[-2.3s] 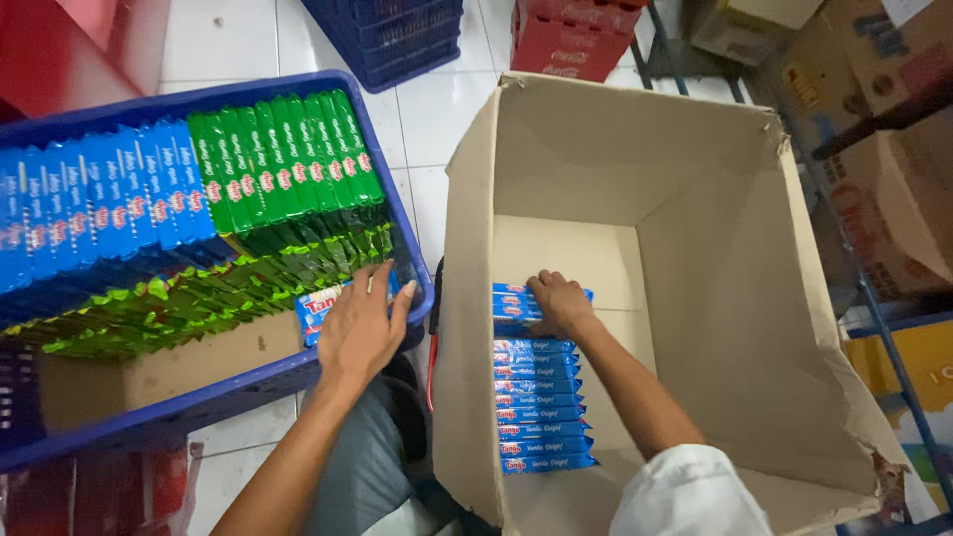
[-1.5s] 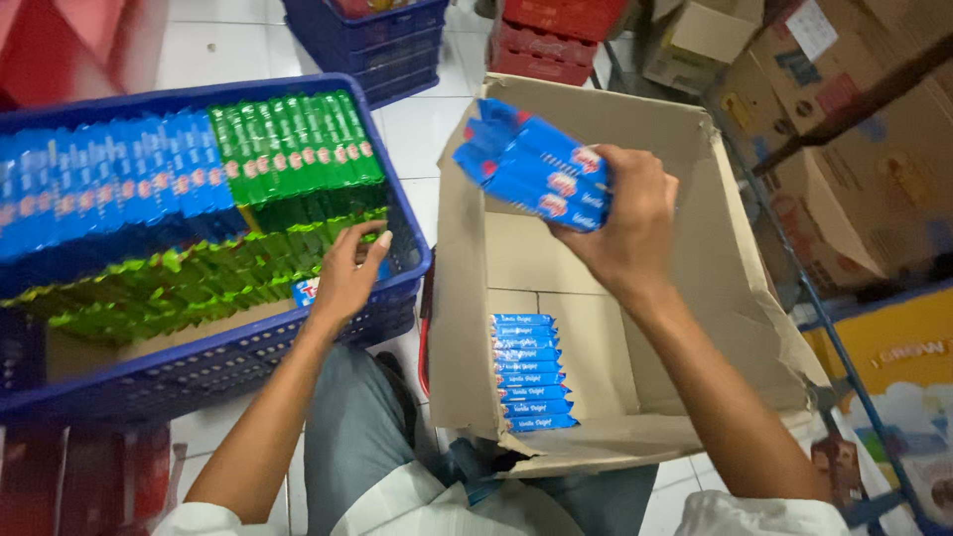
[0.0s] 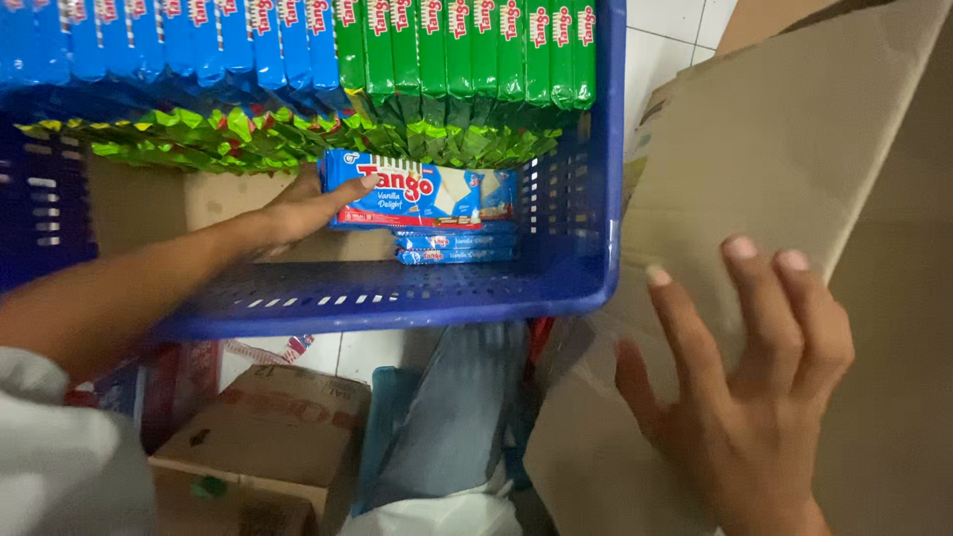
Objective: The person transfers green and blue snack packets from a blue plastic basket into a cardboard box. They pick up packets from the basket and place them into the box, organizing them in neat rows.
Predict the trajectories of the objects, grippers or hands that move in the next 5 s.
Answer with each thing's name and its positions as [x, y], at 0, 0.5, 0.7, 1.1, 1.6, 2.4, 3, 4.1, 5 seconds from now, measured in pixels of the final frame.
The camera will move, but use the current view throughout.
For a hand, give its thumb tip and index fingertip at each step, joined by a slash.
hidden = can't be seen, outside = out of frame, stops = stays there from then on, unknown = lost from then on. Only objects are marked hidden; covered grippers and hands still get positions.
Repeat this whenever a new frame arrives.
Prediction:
bunch of blue Tango wafer packets: [420, 194] [421, 194] [414, 197] [429, 200] [451, 197] [453, 182] stops
bunch of blue Tango wafer packets: [671, 367] [671, 367] [671, 367] [671, 367] [671, 367] [671, 367] [653, 321] outside [418, 211]
left hand: [374, 175]/[359, 171] [369, 176]/[347, 168] [365, 183]/[353, 178] [380, 183]/[366, 183] [416, 177]/[400, 180] [559, 261]/[532, 221] [572, 271]/[548, 225] [456, 168]/[469, 145] [381, 272]/[403, 150]
right hand: [627, 330]/[662, 280] [602, 331]/[617, 275] [594, 332]/[615, 276] [582, 333]/[606, 276] [575, 341]/[599, 278] [700, 369]/[707, 334] [619, 340]/[645, 274] outside [448, 268]/[424, 149]

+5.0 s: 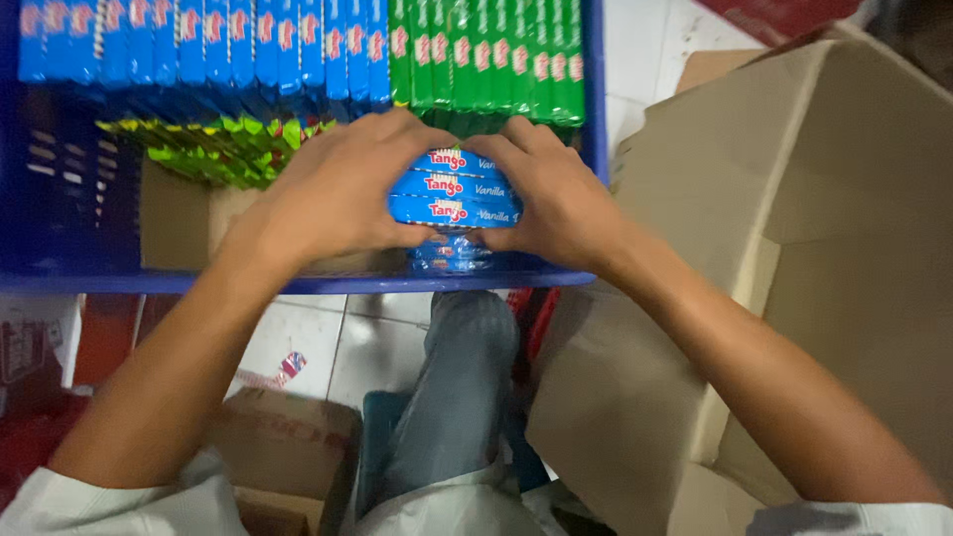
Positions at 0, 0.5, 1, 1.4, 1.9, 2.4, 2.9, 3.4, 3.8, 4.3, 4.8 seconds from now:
bunch of blue Tango wafer packets: [465, 188] [437, 228] [448, 243] [452, 237] [462, 246] [472, 253] [472, 257] [472, 254] [472, 255] [468, 251] [466, 249]
left hand: [424, 244]/[451, 143] [390, 257]/[400, 197] [403, 268]/[415, 222] [414, 262]/[433, 205] [429, 274]/[440, 218] [455, 265]/[481, 238] [462, 266]/[490, 241] [462, 272]/[495, 244] [468, 271]/[495, 268] [464, 269]/[496, 244] [500, 235]/[513, 196]
right hand: [477, 247]/[463, 147] [553, 175]/[559, 101] [544, 172]/[559, 94] [553, 174]/[566, 99] [550, 177]/[562, 101] [545, 184]/[556, 105] [543, 194]/[553, 121] [550, 197]/[559, 130] [554, 184]/[568, 127] [598, 206]/[617, 210] [686, 44]/[687, 26]

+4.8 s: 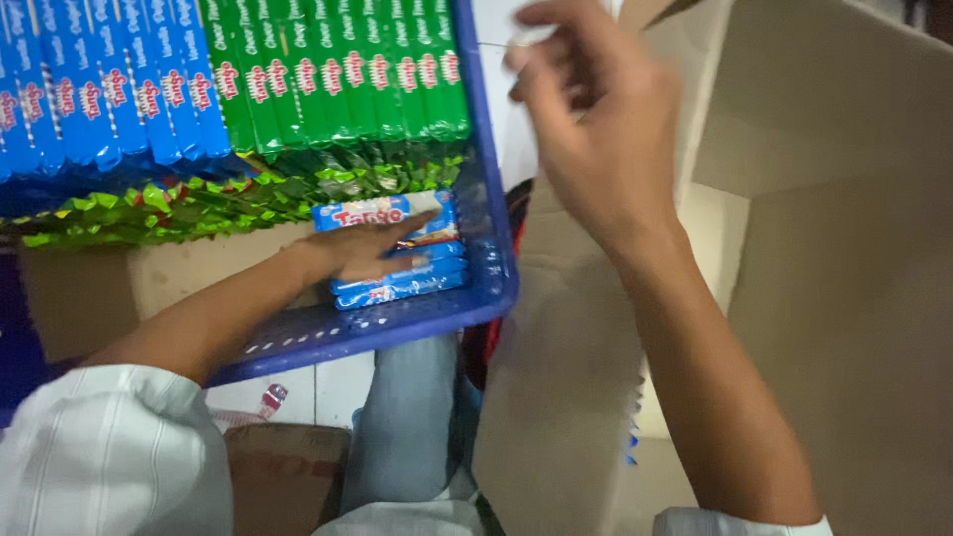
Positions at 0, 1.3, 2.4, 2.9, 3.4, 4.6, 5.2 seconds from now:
bunch of blue Tango wafer packets: [399, 277] [391, 252] stops
bunch of blue Tango wafer packets: hidden [569, 359] [567, 337] [589, 352] [604, 346] [321, 248] [340, 223]
left hand: [423, 263]/[438, 212] [466, 287]/[435, 255] [452, 281]/[415, 253] [228, 242]/[259, 218] [272, 267]/[261, 248] [213, 268]/[260, 225] [286, 262]/[267, 173]
right hand: [517, 54]/[514, 32] [582, 348]/[579, 315] [574, 376]/[594, 319] [570, 373]/[586, 317] [583, 377]/[597, 330] [345, 277]/[301, 281] [395, 254]/[390, 187]

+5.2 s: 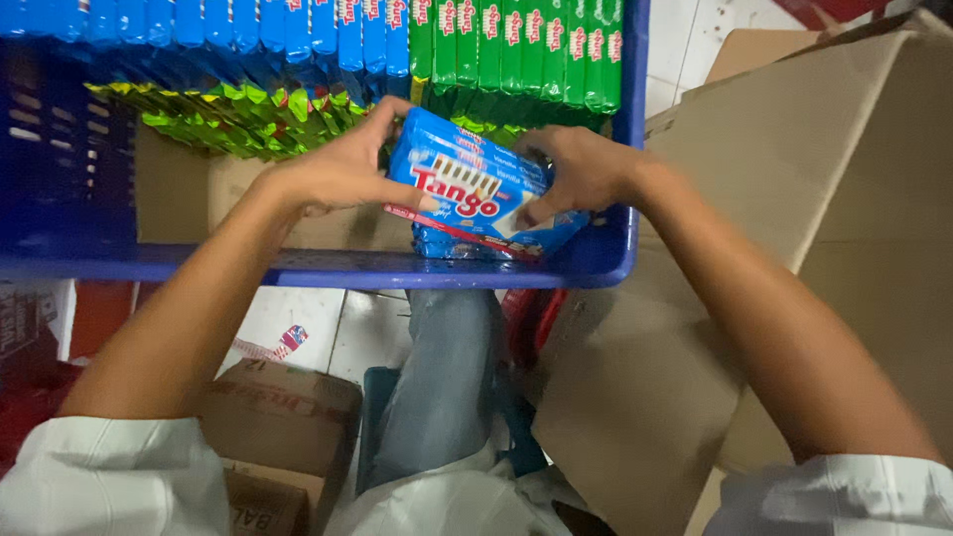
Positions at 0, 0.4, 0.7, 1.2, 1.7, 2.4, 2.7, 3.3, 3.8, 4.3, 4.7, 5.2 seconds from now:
bunch of blue Tango wafer packets: [479, 186] [479, 224] [478, 230] [478, 237] [477, 241] [492, 225] stops
blue Tango wafer packet: hidden hidden hidden hidden hidden hidden hidden [612, 407] [609, 377] [696, 363] outside [641, 274]
left hand: [433, 210]/[424, 125] [424, 251]/[462, 189] [419, 256]/[459, 196] [418, 249]/[468, 202] [409, 256]/[451, 207] [381, 230]/[446, 184] [461, 210]/[478, 166] [592, 234]/[590, 208] [600, 230]/[594, 207] [589, 225]/[581, 196] [580, 231]/[582, 213] [532, 229]/[533, 191]
right hand: [524, 226]/[522, 164] [531, 258]/[513, 189] [536, 260]/[516, 200] [551, 245]/[515, 210] [550, 237]/[533, 228] [550, 215]/[521, 171] [884, 265]/[901, 251] [618, 421]/[615, 398] [612, 380]/[606, 357] [703, 373]/[711, 359] outside [657, 311]/[648, 311]

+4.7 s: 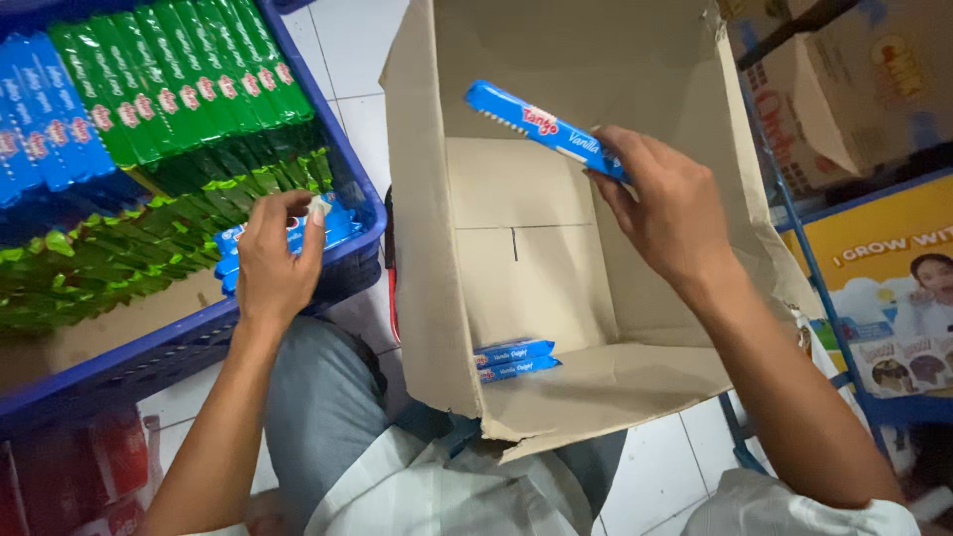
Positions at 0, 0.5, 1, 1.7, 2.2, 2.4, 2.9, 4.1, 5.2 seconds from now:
blue Tango wafer packet: [548, 131] [323, 199] [135, 233] [120, 289] [179, 279] [221, 271] [292, 246] [289, 213] [289, 213]
blue Tango wafer packet: [514, 353] [514, 353] hidden hidden hidden hidden hidden [488, 338] [528, 303]
left hand: [316, 211]/[310, 198] [244, 224]/[252, 201] [81, 250]/[41, 244] [80, 297]/[73, 291] [134, 287]/[129, 279] [174, 280]/[168, 273] [253, 233]/[214, 251] [301, 205]/[278, 176] [312, 208]/[286, 194]
right hand: [600, 171]/[595, 135] [337, 224]/[320, 226] [328, 219]/[275, 189] [365, 239]/[315, 211] [401, 256]/[353, 222] [389, 250]/[343, 220] [378, 252]/[340, 218] [518, 352]/[505, 325] [548, 302]/[540, 291]

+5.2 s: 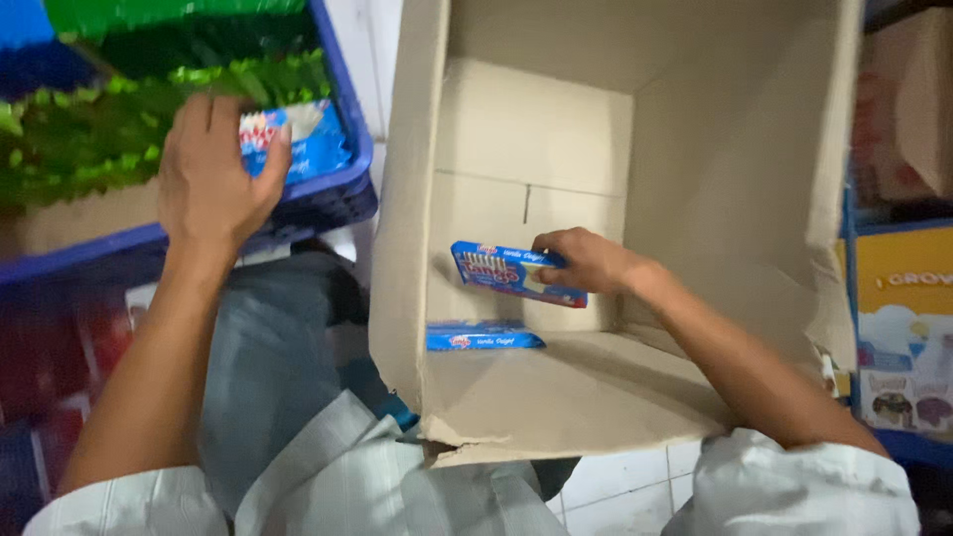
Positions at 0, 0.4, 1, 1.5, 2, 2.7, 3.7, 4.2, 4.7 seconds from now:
blue Tango wafer packet: [518, 274] [607, 126] [124, 128] [88, 159] [165, 164] [281, 159] [265, 137] stops
blue Tango wafer packet: [482, 339] [482, 339] [482, 339] [482, 339] [482, 339] [482, 339] [482, 339] [482, 329] [475, 301]
left hand: [280, 133]/[251, 112] [254, 118]/[257, 116] [63, 135]/[42, 102] [22, 144]/[7, 148] [107, 146]/[100, 145] [242, 144]/[233, 178] [230, 147]/[209, 135] unknown
right hand: [542, 275]/[538, 261] [652, 173]/[665, 134] [192, 92]/[175, 7] [238, 124]/[209, 50] [227, 138]/[204, 79] [211, 67]/[220, 31] [509, 272]/[507, 238] [485, 336]/[480, 294] [491, 326]/[476, 275]

